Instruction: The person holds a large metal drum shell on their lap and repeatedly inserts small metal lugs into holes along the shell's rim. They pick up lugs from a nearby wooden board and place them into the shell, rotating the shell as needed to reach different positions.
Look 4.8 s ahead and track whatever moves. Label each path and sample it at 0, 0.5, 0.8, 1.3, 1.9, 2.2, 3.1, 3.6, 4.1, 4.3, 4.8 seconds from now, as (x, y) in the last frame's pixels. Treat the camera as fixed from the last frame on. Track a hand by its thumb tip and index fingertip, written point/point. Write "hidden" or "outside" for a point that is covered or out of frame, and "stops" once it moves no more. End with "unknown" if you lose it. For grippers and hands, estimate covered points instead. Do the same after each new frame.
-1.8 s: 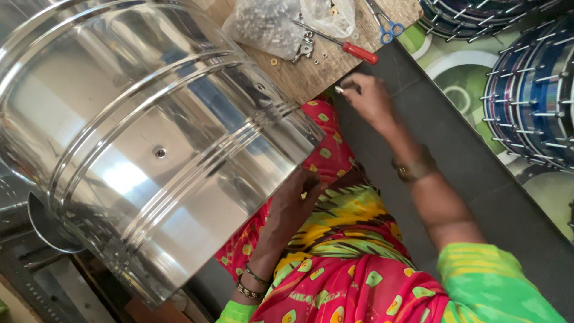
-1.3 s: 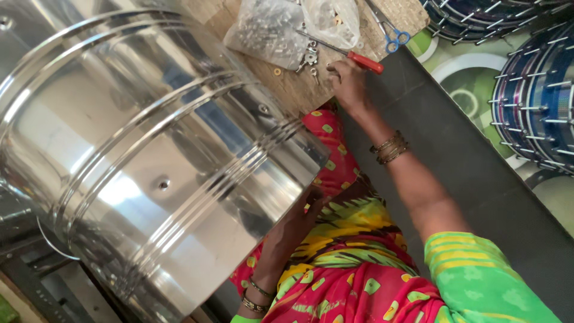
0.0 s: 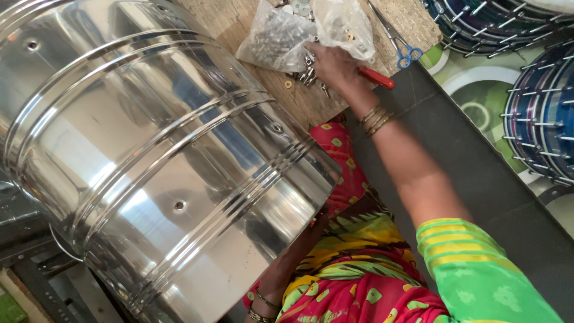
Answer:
large shiny steel drum shell: (163, 157) (166, 156) (174, 156) (170, 152) (150, 163) stops
small chrome lug: hidden hidden (320, 44) (336, 73) (289, 288) outside (122, 316) (125, 316) (131, 313) (127, 314) (134, 316)
small metal bolt: hidden hidden hidden hidden hidden hidden (133, 304) (140, 303) (146, 299) (140, 300) (150, 302)
left hand: (327, 216)/(325, 207) (327, 215)/(325, 207) (323, 219)/(321, 209) (321, 225)/(316, 209) (294, 301)/(278, 291) outside outside outside outside outside outside
right hand: (318, 56)/(306, 47) (310, 60)/(306, 48) (313, 56)/(316, 55) (332, 77)/(334, 72) (303, 277)/(298, 267) outside (136, 310)/(124, 294) (142, 303)/(132, 290) (149, 301)/(138, 288) (148, 307)/(136, 293) (156, 303)/(141, 294)

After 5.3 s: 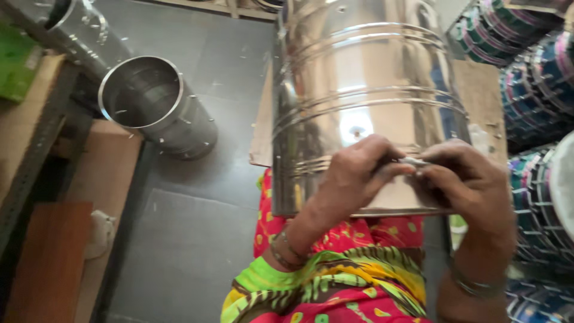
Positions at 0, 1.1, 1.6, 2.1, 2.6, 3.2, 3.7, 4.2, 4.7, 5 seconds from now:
small chrome lug: (412, 161) (419, 166) (415, 159) (413, 143) (375, 140) (333, 138) (319, 141) (316, 147) (341, 145) (355, 137)
small metal bolt: (424, 164) (435, 167) (427, 161) (429, 143) (565, 160) hidden hidden hidden hidden hidden
left hand: (409, 169)/(396, 157) (415, 175)/(399, 162) (414, 163)/(401, 154) (405, 146)/(395, 141) (374, 141)/(369, 135) (337, 138)/(319, 142) (322, 143)/(304, 146) (317, 149)/(304, 149) (337, 147)/(334, 143) (353, 141)/(347, 135)
right hand: (431, 165)/(425, 153) (438, 170)/(429, 156) (432, 163)/(429, 147) (433, 163)/(435, 140) outside (466, 180)/(462, 180) (427, 156)/(425, 154) (413, 143)/(410, 142) (403, 145)/(403, 144) (429, 137)/(426, 135)

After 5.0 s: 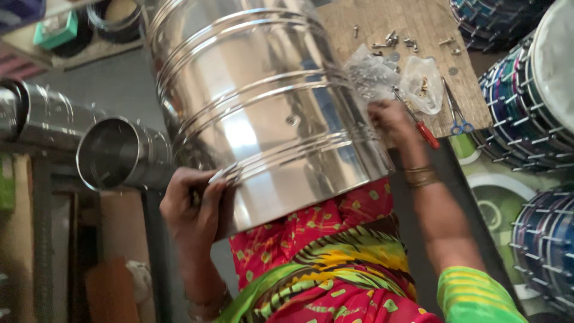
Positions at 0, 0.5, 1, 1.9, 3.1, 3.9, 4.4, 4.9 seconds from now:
large shiny steel drum shell: (265, 108) (234, 131) (213, 150) (207, 152) (212, 151) (262, 117) (275, 103) (277, 95)
small chrome lug: (222, 174) (229, 180) (228, 181) (200, 175) (194, 162) (201, 142) (218, 120) (219, 123)
left hand: (221, 179)/(211, 177) (236, 192)/(215, 187) (229, 195)/(209, 190) (201, 185)/(195, 183) (203, 165)/(188, 163) (216, 142)/(200, 145) (228, 124)/(216, 129) (232, 125)/(218, 130)
right hand: (370, 106)/(368, 105) (283, 156)/(273, 147) (250, 164)/(245, 154) (242, 175)/(230, 164) (247, 170)/(238, 162) (320, 221)/(313, 216) (402, 181)/(396, 179) (398, 121)/(395, 113)

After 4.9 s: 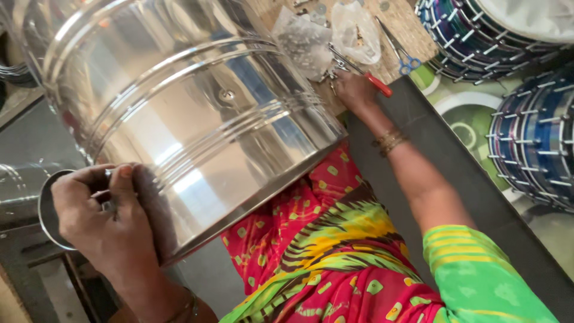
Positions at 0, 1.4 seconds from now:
large shiny steel drum shell: (184, 108) (172, 133)
small chrome lug: (109, 173) (98, 179)
left hand: (127, 169)/(112, 181) (114, 177)/(92, 180)
right hand: (340, 81)/(335, 74) (217, 182)/(216, 182)

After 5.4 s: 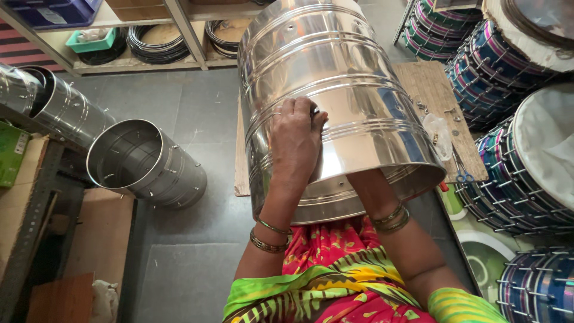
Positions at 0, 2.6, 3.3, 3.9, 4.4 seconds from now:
large shiny steel drum shell: (332, 112) (349, 108) (341, 106) (337, 104) (335, 109)

